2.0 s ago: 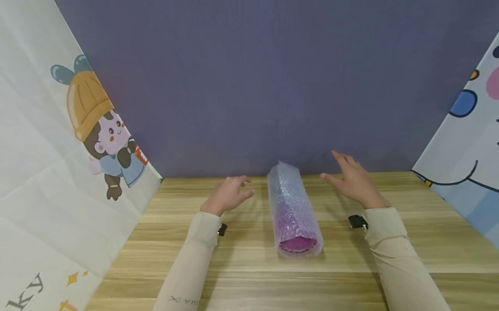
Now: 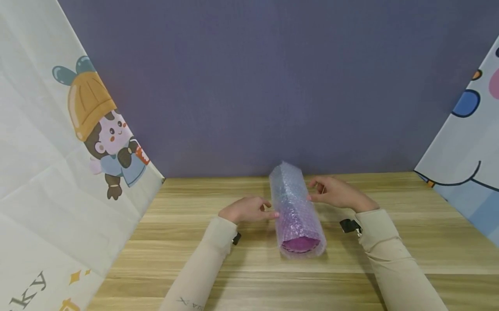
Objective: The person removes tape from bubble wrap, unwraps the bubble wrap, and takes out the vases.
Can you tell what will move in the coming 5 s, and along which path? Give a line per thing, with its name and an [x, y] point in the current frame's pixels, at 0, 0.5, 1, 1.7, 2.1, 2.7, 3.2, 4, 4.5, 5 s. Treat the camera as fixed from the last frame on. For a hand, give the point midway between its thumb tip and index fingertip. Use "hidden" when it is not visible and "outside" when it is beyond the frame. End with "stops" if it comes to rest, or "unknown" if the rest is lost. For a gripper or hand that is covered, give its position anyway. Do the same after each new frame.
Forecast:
left hand: [277, 213] [282, 214] [288, 212] [296, 212] [299, 215] stops
right hand: [312, 194] [311, 194] [309, 194] [307, 202] [309, 208] [311, 206] [302, 201] [300, 202] [300, 201] [303, 197]

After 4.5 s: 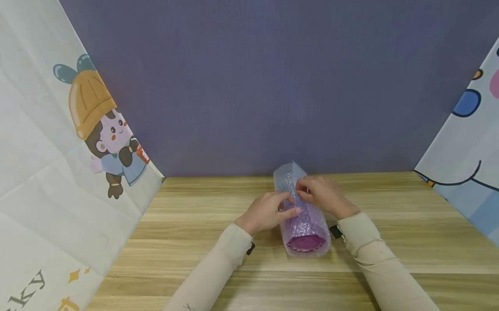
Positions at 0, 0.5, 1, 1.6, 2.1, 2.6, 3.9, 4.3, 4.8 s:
clear bubble wrap sheet: [300, 209] [300, 209] [300, 209] [302, 209] [306, 209] [312, 209] [319, 202] stops
blue and purple glass vase: [300, 215] [300, 215] [300, 215] [298, 215] [294, 215] [294, 215] [295, 206] stops
left hand: [300, 209] [300, 209] [301, 209] [298, 208] [293, 208] [292, 206] [297, 196] [293, 196] [290, 197]
right hand: [301, 195] [304, 191] [304, 192] [314, 185] [329, 179] [339, 181] [359, 186] [361, 180] [340, 176]

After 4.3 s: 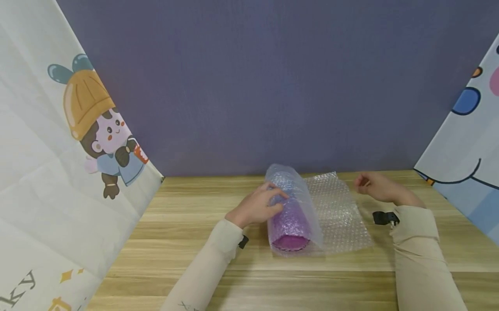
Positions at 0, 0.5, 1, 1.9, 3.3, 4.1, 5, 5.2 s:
clear bubble wrap sheet: [313, 212] [312, 211] [311, 211] [310, 212] [302, 212] [300, 212] [306, 201] [305, 200]
blue and purple glass vase: [288, 214] [287, 214] [286, 214] [285, 215] [278, 214] [278, 215] [281, 209] [281, 209]
left hand: [289, 204] [286, 205] [291, 204] [290, 208] [286, 203] [290, 227] [298, 211] [297, 207]
right hand: [360, 189] [338, 185] [331, 205] [329, 212] [326, 215] [326, 216] [329, 204] [329, 204]

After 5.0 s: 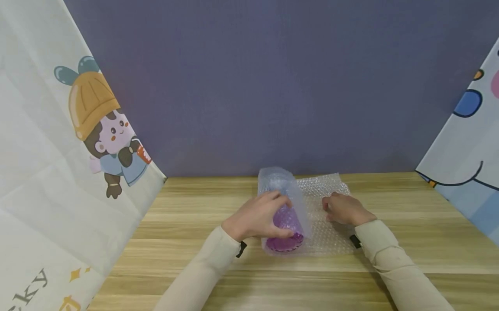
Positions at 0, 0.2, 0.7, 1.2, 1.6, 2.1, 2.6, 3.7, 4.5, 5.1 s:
clear bubble wrap sheet: [305, 213] [304, 212] [302, 212] [301, 213] [300, 214] [295, 221] [288, 228] [285, 227] [279, 228] [282, 219]
left hand: [294, 224] [294, 220] [289, 213] [277, 202] [272, 195] [262, 192] [249, 190] [238, 191] [230, 200] [237, 205]
right hand: [330, 217] [330, 217] [331, 217] [330, 217] [330, 217] [329, 224] [327, 231] [327, 230] [326, 231] [329, 221]

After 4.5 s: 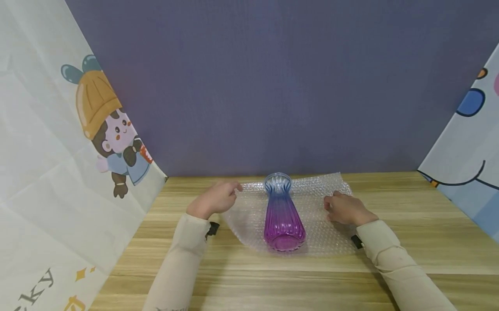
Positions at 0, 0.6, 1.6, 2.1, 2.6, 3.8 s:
left hand: [240, 193] [246, 197] [248, 206] [252, 210] [257, 217] [264, 210]
right hand: [331, 216] [333, 207] stops

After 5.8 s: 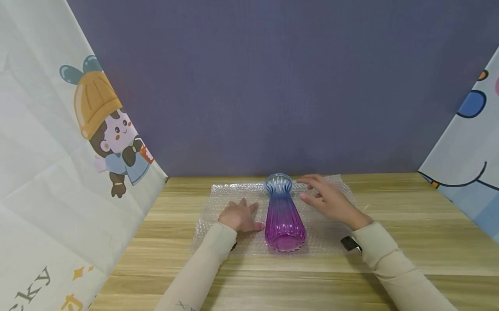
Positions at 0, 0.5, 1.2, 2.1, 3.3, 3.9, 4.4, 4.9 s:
blue and purple glass vase: [284, 215] [284, 215] [284, 215] [287, 209] [287, 221] [283, 229] stops
right hand: [301, 189] [288, 207] [289, 201] [288, 201] [284, 217] stops

